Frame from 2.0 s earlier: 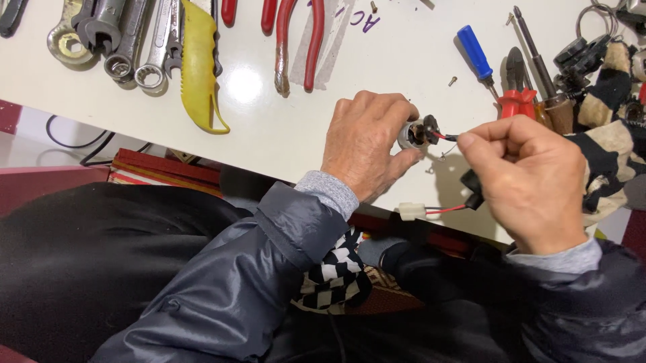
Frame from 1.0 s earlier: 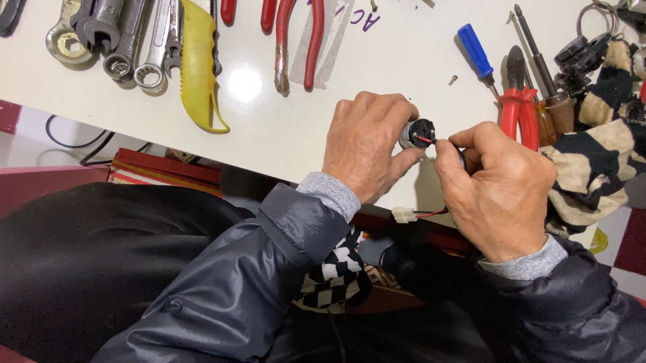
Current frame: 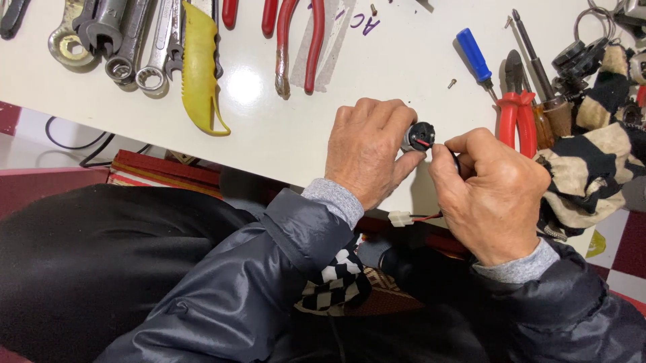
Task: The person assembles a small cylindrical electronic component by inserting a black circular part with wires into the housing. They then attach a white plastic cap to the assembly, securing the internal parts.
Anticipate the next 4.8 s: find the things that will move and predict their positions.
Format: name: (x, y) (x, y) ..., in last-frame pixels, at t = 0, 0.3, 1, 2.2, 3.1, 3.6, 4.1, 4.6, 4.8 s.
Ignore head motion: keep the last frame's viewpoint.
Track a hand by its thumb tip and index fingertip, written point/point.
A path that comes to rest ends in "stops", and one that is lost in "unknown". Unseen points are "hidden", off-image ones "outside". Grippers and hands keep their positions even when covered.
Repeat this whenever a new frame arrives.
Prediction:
white cylindrical switch housing: (410, 138) (410, 138) (411, 139) (419, 142) (423, 143) (424, 148) (419, 148) (418, 139) (420, 140)
left hand: (418, 156)/(408, 126) (417, 158)/(409, 126) (420, 160)/(409, 126) (427, 122)/(422, 126) (428, 124)/(418, 129) (428, 124)/(417, 130) (425, 121)/(418, 130) (425, 151)/(423, 128) (431, 152)/(421, 128)
right hand: (442, 145)/(450, 158) (443, 145)/(450, 157) (453, 139)/(455, 148) (450, 144)/(455, 154) (440, 137)/(438, 126) (434, 131)/(431, 128) (430, 129)/(430, 126) (431, 138)/(433, 132) (433, 148)/(431, 139)

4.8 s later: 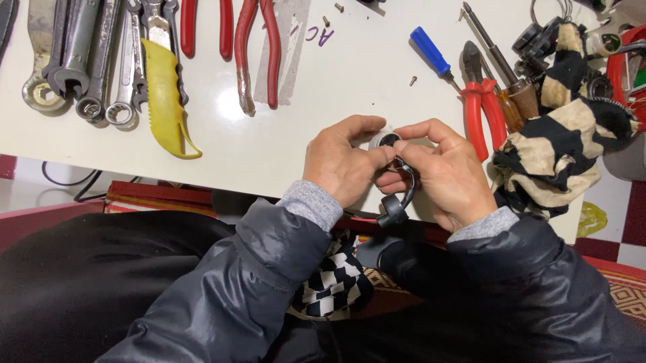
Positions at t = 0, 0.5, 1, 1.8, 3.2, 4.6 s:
white cylindrical switch housing: (384, 139) (396, 138) (398, 137) (408, 135) (424, 138) (416, 141)
black circular part with wires and connector: (390, 143) (404, 143) (406, 146) (409, 145) (423, 147) (420, 157)
left hand: (393, 150)/(385, 127) (412, 154)/(402, 122) (409, 150)/(390, 116) (403, 150)/(408, 118) (422, 142)/(428, 111) (419, 143)/(418, 123)
right hand: (397, 146)/(395, 137) (415, 144)/(417, 130) (413, 145)/(418, 133) (424, 146)/(435, 136) (434, 152)/(452, 118) (430, 150)/(435, 138)

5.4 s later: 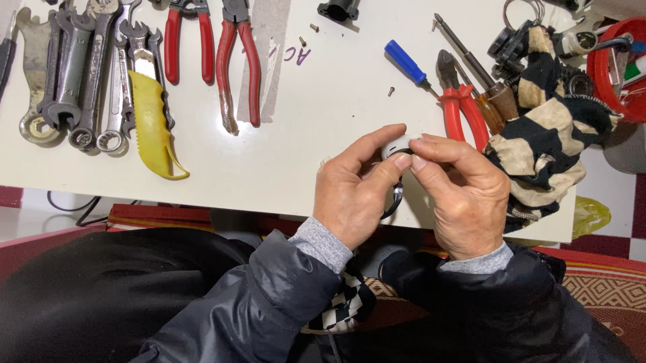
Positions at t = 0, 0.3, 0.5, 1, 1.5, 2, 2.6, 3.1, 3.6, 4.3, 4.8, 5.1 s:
white cylindrical switch housing: (397, 147) (396, 148) (395, 149) (398, 147) (398, 150) (399, 148) (398, 164) (407, 142) (417, 142) (423, 149) (427, 154) (417, 150)
black circular part with wires and connector: (400, 155) (399, 156) (398, 157) (400, 155) (400, 157) (401, 163) (399, 166) (407, 157) (417, 155) (422, 161) (425, 165) (419, 162)
left hand: (401, 158)/(395, 129) (400, 157)/(394, 130) (397, 157)/(395, 131) (401, 159)/(395, 130) (402, 160)/(396, 134) (406, 152)/(400, 132) (400, 151)/(401, 150) (398, 148)/(394, 133) (412, 152)/(410, 125) (421, 160)/(424, 125) (426, 161)/(430, 133) (412, 158)/(414, 135)
right hand: (415, 157)/(420, 143) (414, 157)/(420, 144) (414, 158)/(420, 147) (416, 156)/(421, 145) (417, 160)/(426, 148) (412, 157)/(421, 148) (410, 151)/(409, 142) (422, 158)/(429, 129) (421, 160)/(440, 127) (433, 165)/(444, 125) (436, 170)/(445, 141) (431, 166)/(445, 130)

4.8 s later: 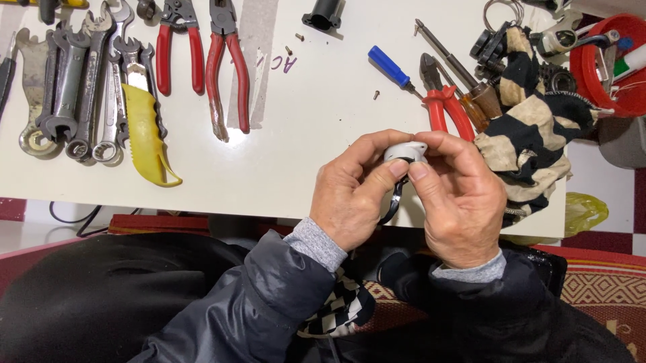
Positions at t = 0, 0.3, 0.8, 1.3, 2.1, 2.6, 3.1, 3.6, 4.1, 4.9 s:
white cylindrical switch housing: (405, 152) (397, 149) (397, 149) (403, 146) (402, 147) (407, 154) (414, 156) (409, 148) (413, 155) (423, 167)
black circular part with wires and connector: (404, 162) (399, 160) (398, 160) (397, 160) (401, 159) (405, 167) (412, 168) (414, 158) (416, 168) (421, 179)
left hand: (404, 158)/(407, 131) (391, 156)/(394, 134) (391, 156)/(395, 137) (391, 154)/(395, 132) (394, 159)/(392, 143) (395, 167)/(400, 145) (403, 170)/(410, 151) (405, 170)/(409, 132) (406, 175)/(409, 138) (412, 184)/(419, 152)
right hand: (414, 167)/(422, 139) (410, 164)/(422, 128) (407, 163)/(415, 130) (408, 171)/(418, 133) (406, 167)/(415, 136) (410, 168)/(414, 146) (416, 170)/(421, 151) (425, 159)/(426, 141) (417, 168)/(424, 138) (429, 177)/(437, 149)

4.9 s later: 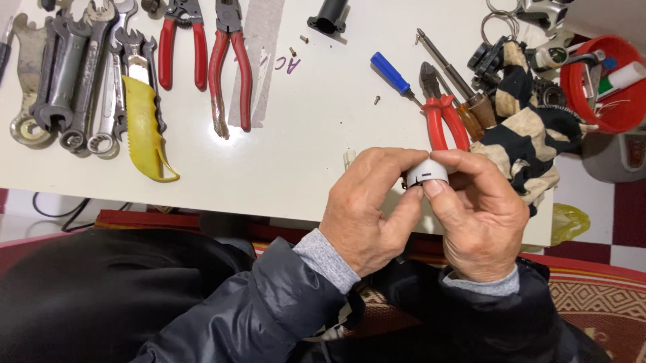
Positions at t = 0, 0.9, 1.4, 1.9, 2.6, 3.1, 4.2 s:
white cylindrical switch housing: (426, 172) (446, 192) (434, 197) (449, 183) (448, 174) (439, 168) (432, 195)
black circular part with wires and connector: (424, 184) (442, 206) (429, 208) (447, 197) (452, 190) (453, 177) (443, 200)
left hand: (416, 188)/(424, 158) (447, 215)/(445, 170) (432, 210)/(429, 186) (437, 213)/(442, 163) (434, 201)/(441, 145) (418, 209)/(420, 160) (424, 209)/(434, 168)
right hand: (431, 183)/(440, 156) (454, 204)/(466, 171) (441, 204)/(454, 177) (465, 196)/(474, 164) (465, 191)/(473, 149) (448, 189)/(459, 146) (449, 209)/(452, 169)

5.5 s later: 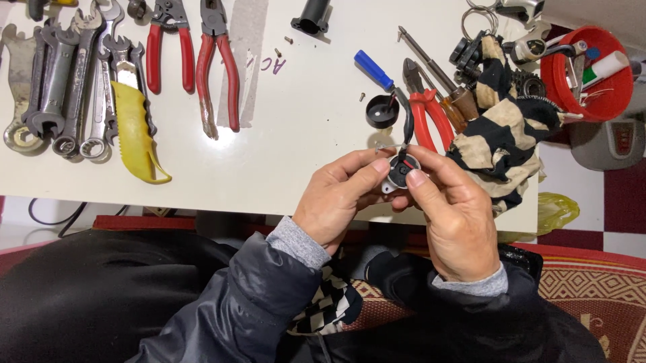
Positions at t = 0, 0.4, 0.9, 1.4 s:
white cylindrical switch housing: (400, 173) (400, 172) (385, 172) (367, 166)
black circular part with wires and connector: (403, 170) (403, 169) (381, 163) (377, 161)
left hand: (386, 164)/(396, 158) (384, 162)/(381, 125) (379, 157)/(382, 136) (349, 143)/(378, 152)
right hand: (412, 174)/(409, 147) (395, 187)/(405, 152) (381, 185)/(405, 160) (377, 183)/(393, 160)

